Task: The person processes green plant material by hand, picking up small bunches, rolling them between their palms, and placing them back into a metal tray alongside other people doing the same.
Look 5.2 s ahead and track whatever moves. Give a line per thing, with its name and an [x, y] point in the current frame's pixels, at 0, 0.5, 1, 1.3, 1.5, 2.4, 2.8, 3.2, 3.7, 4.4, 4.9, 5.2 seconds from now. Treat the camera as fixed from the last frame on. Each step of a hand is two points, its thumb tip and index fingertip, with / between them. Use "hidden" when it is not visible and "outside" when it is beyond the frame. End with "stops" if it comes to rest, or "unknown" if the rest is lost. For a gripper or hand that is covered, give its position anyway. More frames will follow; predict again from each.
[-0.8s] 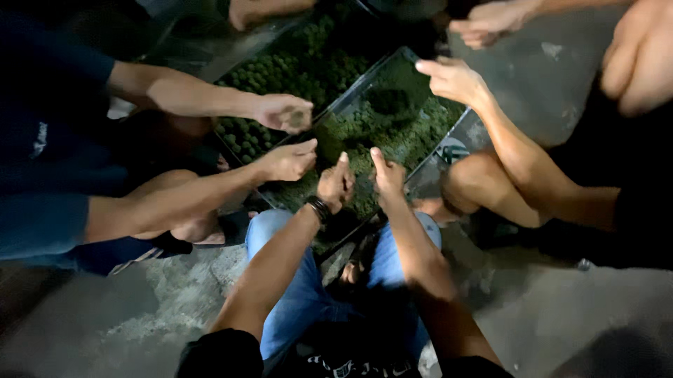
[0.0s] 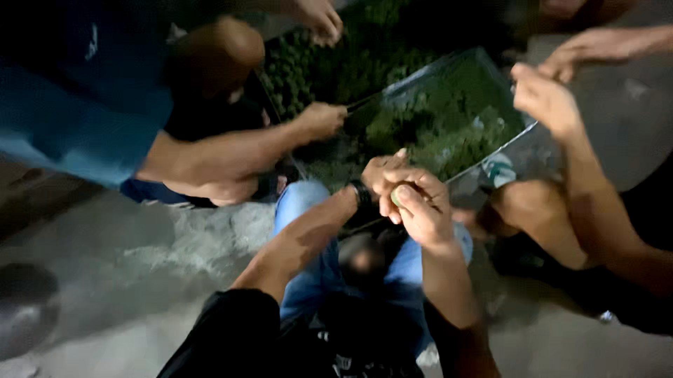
small ball of green plant material: [401, 195] [422, 186] [419, 201] [439, 187] [518, 182] [407, 196] [496, 222] [514, 146] hidden hidden hidden [396, 191]
left hand: [398, 162]/[396, 183] [395, 161]/[397, 176] [395, 168]/[400, 168] [392, 167]/[395, 175] [391, 169]/[395, 174] [395, 162]/[397, 171] [385, 166]/[387, 173] [380, 168]/[386, 172] [383, 169]/[381, 178] [385, 171]/[373, 195] [390, 169]/[384, 192] [380, 164]/[384, 182]
right hand: [409, 190]/[399, 173] [443, 165]/[426, 184] [433, 185]/[420, 191] [478, 162]/[448, 172] [563, 197]/[526, 121] [421, 179]/[411, 185] [526, 209]/[503, 196] [501, 143]/[501, 137] [418, 186]/[410, 206] [404, 182]/[398, 200] [409, 185]/[404, 196] [408, 178]/[400, 177]

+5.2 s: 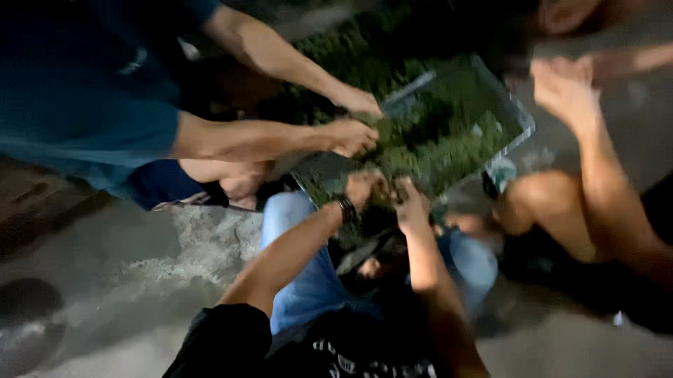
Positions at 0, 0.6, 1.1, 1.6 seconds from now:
left hand: [381, 165]/[385, 183] [383, 182]/[393, 170] [364, 171]/[368, 177] [387, 189]/[391, 187]
right hand: [410, 180]/[402, 179] [405, 185]/[392, 182] [407, 181]/[403, 181] [413, 160]/[415, 169]

